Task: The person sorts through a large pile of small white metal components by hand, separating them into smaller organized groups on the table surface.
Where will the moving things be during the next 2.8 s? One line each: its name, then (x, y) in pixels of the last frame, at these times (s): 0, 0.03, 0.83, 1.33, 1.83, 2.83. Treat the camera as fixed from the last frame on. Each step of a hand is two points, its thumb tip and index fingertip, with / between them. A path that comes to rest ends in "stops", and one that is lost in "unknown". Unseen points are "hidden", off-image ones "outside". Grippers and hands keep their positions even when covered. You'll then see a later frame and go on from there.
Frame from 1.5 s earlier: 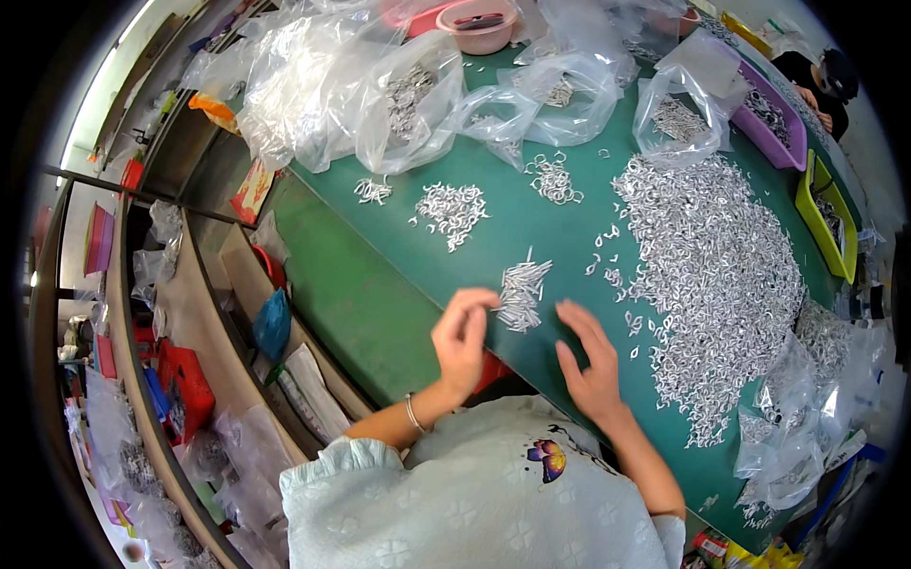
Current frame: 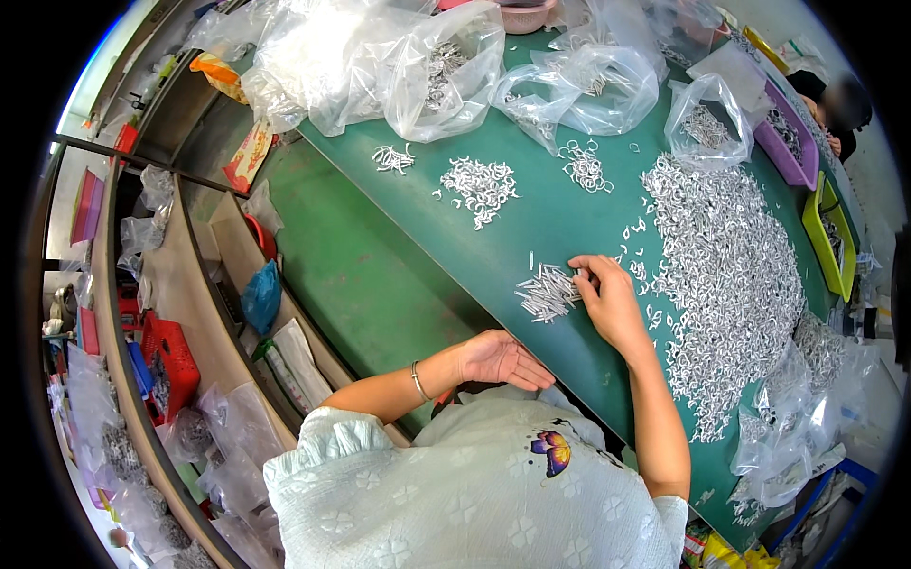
left hand: (528, 332)/(549, 366) (529, 332)/(549, 366) (545, 266)/(559, 250) (562, 273)/(581, 256) (526, 275)/(538, 263) (528, 323)/(557, 351)
right hand: (572, 280)/(575, 269) (574, 282)/(577, 270) (588, 286)/(586, 272) (712, 164)/(703, 151) (587, 300)/(579, 271) (533, 417)/(525, 380)

